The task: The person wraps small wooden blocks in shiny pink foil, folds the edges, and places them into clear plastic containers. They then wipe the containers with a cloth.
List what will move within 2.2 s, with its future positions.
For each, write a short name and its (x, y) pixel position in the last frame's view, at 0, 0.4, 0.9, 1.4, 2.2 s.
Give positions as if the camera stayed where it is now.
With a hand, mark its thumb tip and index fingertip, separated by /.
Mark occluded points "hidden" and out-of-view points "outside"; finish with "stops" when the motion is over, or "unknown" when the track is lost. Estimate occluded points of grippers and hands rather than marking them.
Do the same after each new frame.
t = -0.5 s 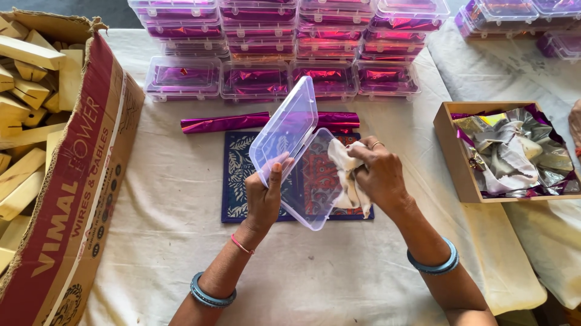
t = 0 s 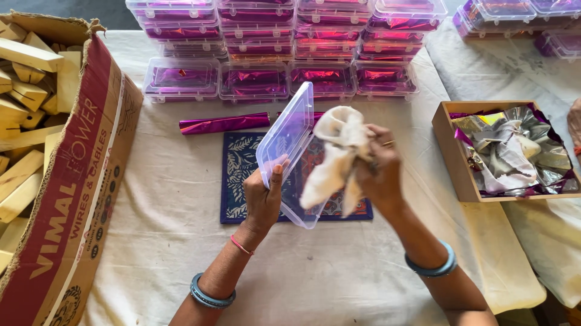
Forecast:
clear plastic hinged container: (292, 156) (301, 161) (302, 163) (294, 152) (313, 160)
white wiping cloth: (339, 154) (318, 168) (313, 173) (294, 207) (311, 197)
left hand: (278, 164)/(284, 155) (286, 169)/(292, 166) (287, 171)/(293, 168) (275, 162)/(284, 156) (294, 180)/(299, 172)
right hand: (355, 156)/(352, 140) (310, 179)/(315, 153) (308, 174)/(310, 155) (299, 210)/(288, 198) (308, 197)/(307, 180)

